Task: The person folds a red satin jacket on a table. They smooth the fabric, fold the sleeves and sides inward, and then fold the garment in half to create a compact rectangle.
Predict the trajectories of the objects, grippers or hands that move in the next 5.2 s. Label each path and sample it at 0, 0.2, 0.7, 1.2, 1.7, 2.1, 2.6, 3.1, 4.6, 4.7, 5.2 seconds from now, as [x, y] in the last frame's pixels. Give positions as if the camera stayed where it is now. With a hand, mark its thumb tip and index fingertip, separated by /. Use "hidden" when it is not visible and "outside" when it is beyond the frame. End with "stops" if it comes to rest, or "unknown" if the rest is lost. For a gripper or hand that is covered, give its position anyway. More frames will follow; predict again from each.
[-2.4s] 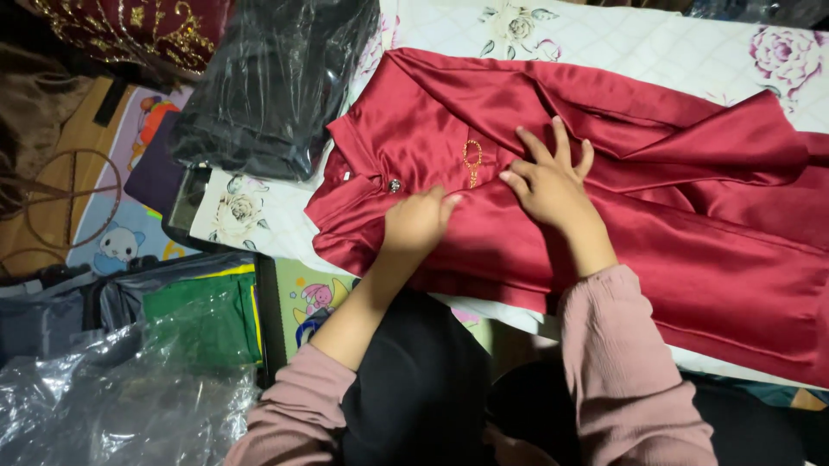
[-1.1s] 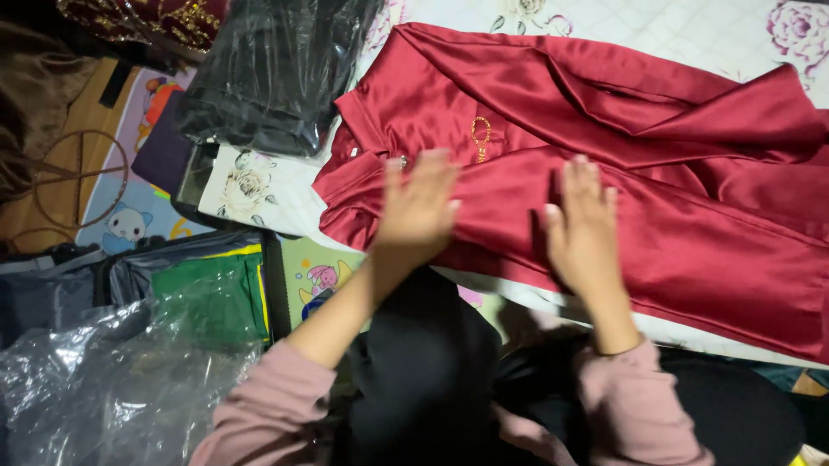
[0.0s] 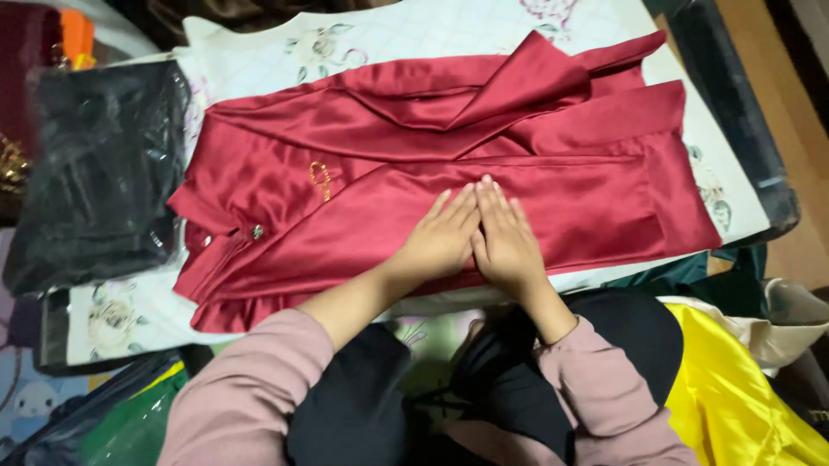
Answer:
red satin jacket: [447, 181] [449, 185] [452, 187] [428, 194] [394, 198] [402, 193] [418, 196] [419, 190] [460, 186] [455, 189] [442, 196]
left hand: [470, 239]/[484, 200] [472, 244]/[488, 204] [449, 232]/[453, 192] [358, 286]/[351, 244] [333, 283]/[315, 246] [323, 237]/[304, 230] [328, 148]/[320, 155] [265, 70]/[286, 84] [433, 230]/[443, 219] [458, 176]/[462, 175] [535, 86]/[534, 14]
right hand: [473, 232]/[479, 186] [508, 219]/[507, 181] [553, 208]/[563, 169] [542, 211]/[555, 173] [422, 249]/[415, 211] [428, 238]/[419, 206] [424, 234]/[422, 208] [428, 237]/[427, 200] [528, 117]/[525, 108] [520, 131]/[519, 121] [525, 145]/[532, 153]

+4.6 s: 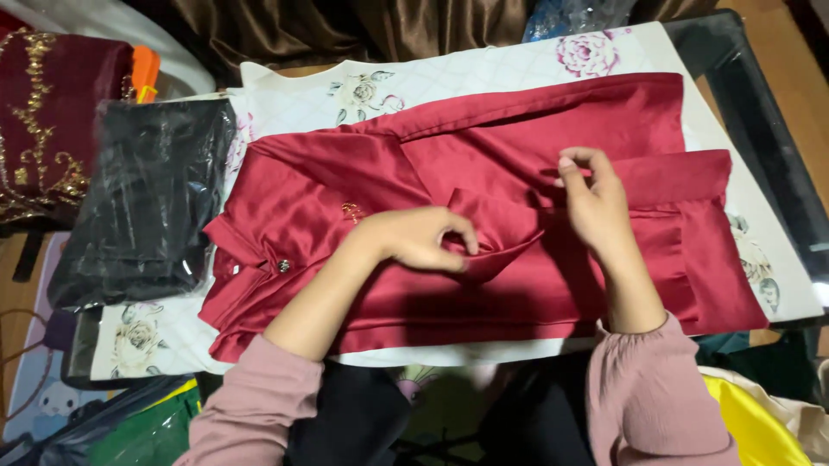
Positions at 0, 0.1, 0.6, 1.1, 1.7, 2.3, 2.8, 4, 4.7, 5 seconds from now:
red satin jacket: [490, 227] [484, 228] [471, 232] [476, 223] [486, 229] [479, 230] [478, 227] [454, 245] [466, 241] [470, 251]
left hand: [459, 267]/[470, 257] [489, 217]/[493, 215] [573, 133]/[577, 65] [582, 96]/[578, 89] [603, 142]/[612, 130] [565, 121]/[561, 91] [563, 113]/[573, 86] [357, 333]/[398, 256] [416, 161]/[422, 145] [418, 219]/[431, 205]
right hand: [564, 166]/[561, 157] [554, 179]/[555, 168] [558, 191]/[564, 199] [568, 192]/[582, 180] [581, 211]/[621, 187] [638, 185]/[666, 164] [613, 184]/[643, 165] [431, 250]/[442, 254] [490, 191]/[489, 192] [593, 154]/[591, 154]

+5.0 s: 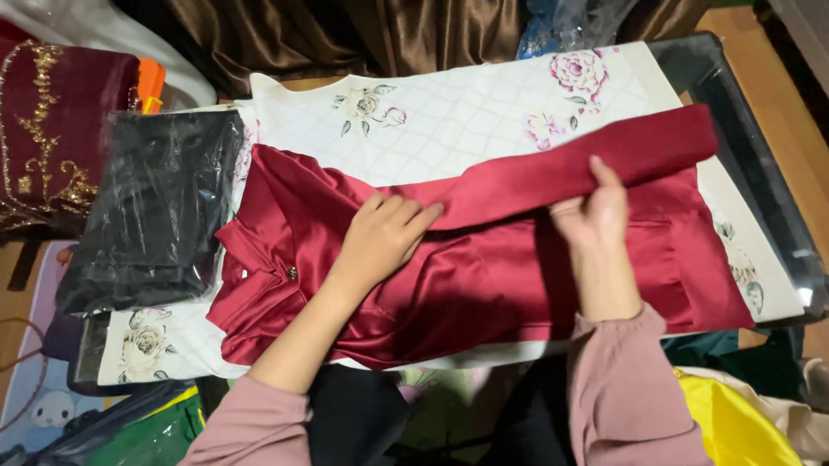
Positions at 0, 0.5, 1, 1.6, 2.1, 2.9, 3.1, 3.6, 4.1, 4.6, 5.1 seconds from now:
red satin jacket: [477, 252] [476, 254] [470, 262] [474, 265] [461, 250] [439, 277] [441, 269] [430, 273] [453, 251] [435, 240] [420, 247]
left hand: [426, 221]/[439, 207] [411, 262]/[421, 252] [516, 297]/[529, 236] [484, 274]/[488, 241] [360, 301]/[328, 271] [330, 340]/[339, 310] [343, 330]/[327, 285] [325, 268]/[316, 245] [275, 223]/[263, 229] [262, 200]/[252, 208] [327, 230]/[325, 209]
right hand: [596, 156]/[593, 156] [671, 237]/[680, 228] [543, 227]/[559, 184] [552, 214]/[564, 185] [408, 347]/[382, 307] [538, 233]/[511, 206] [557, 213]/[544, 182] [371, 275]/[354, 242] [373, 206]/[385, 196] [374, 177]/[386, 179] [326, 234]/[323, 215]

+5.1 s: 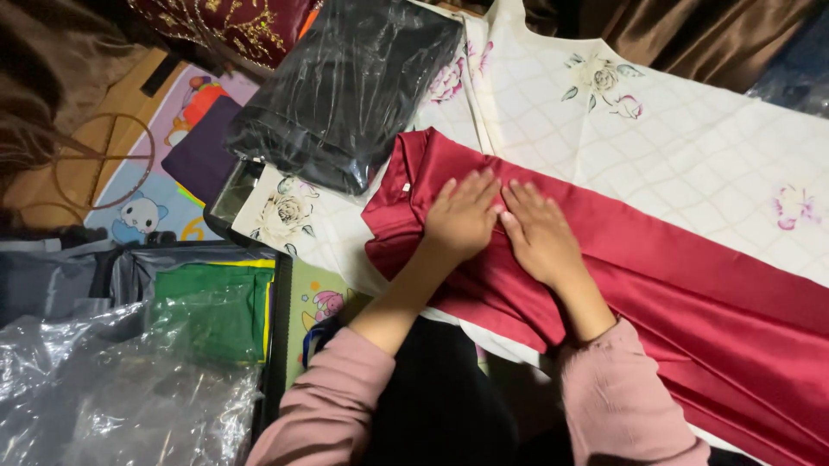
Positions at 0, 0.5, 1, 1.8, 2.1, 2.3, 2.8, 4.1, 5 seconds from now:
red satin jacket: [596, 282] [605, 289] [581, 283] [584, 284] [595, 295] [604, 301] [600, 296] [618, 304] [626, 305]
left hand: [497, 207]/[498, 181] [427, 188]/[414, 188] [452, 233]/[417, 218] [466, 278]/[447, 285] [497, 235]/[489, 219] [526, 224]/[535, 193] [489, 253]/[489, 215] [569, 276]/[557, 212] [648, 330]/[678, 293]
right hand: [505, 215]/[503, 190] [581, 219]/[592, 198] [489, 231]/[497, 227] [473, 277]/[466, 258] [498, 274]/[491, 233] [528, 235]/[533, 200] [582, 273]/[591, 236] [802, 304]/[815, 305] outside

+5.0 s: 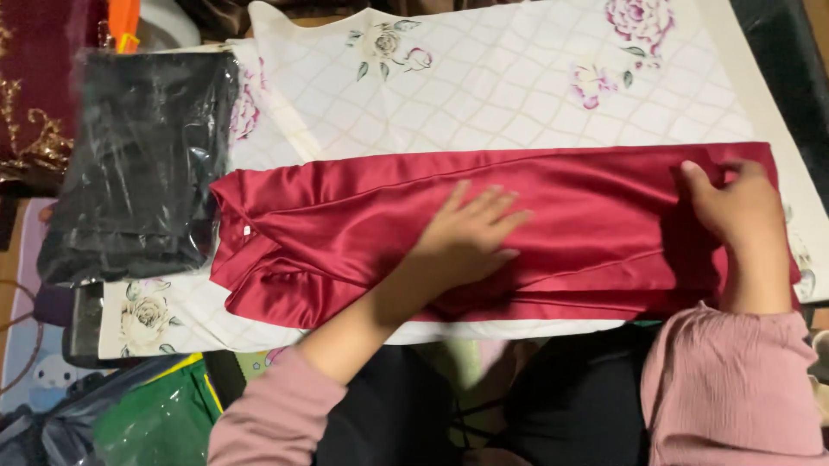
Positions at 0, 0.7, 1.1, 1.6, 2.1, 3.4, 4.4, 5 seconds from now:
red satin jacket: [505, 236] [495, 241] [496, 240] [490, 242] [491, 244] [496, 242] [490, 250] [501, 241]
left hand: [514, 255]/[523, 210] [573, 246]/[581, 198] [579, 245]/[581, 188] [584, 256]/[597, 208] [583, 253]/[598, 207] [575, 225]/[570, 172] [602, 241]/[621, 191] [556, 235]/[565, 201]
right hand: [691, 167]/[731, 176] [587, 197]/[595, 153] [683, 193]/[688, 159] [739, 170]/[753, 211] [736, 185]/[773, 177] [699, 182]/[711, 152] [640, 206]/[661, 167] [659, 187]/[690, 148]

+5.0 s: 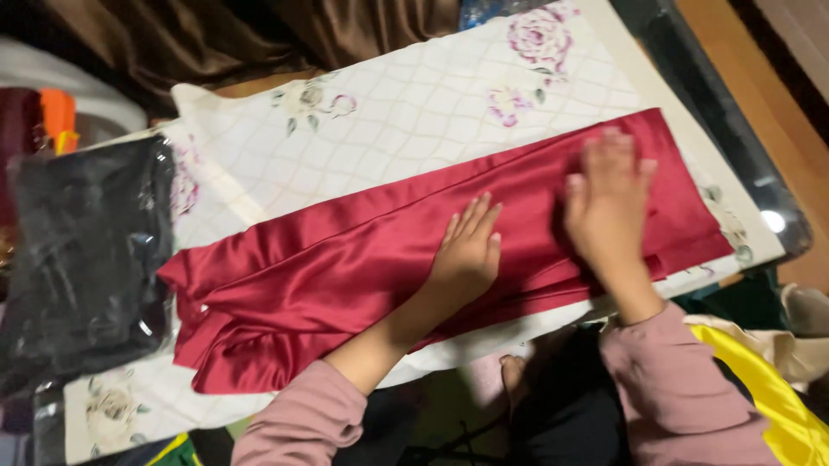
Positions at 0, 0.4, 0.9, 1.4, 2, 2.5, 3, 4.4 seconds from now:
red satin jacket: [447, 256] [458, 252] [444, 249] [421, 253] [402, 261] [399, 264] [410, 263] [419, 255]
left hand: [497, 240]/[499, 207] [455, 235]/[448, 193] [384, 241]/[383, 197] [331, 240]/[309, 213] [288, 259]/[262, 237] [211, 266]/[185, 245] [300, 286]/[284, 255] [307, 295]/[289, 264]
right hand: [574, 178]/[590, 138] [467, 209]/[458, 175] [420, 210]/[410, 172] [385, 226]/[381, 188] [314, 281]/[296, 248] [387, 228]/[393, 193] [367, 291]/[352, 256] [351, 293]/[347, 255]

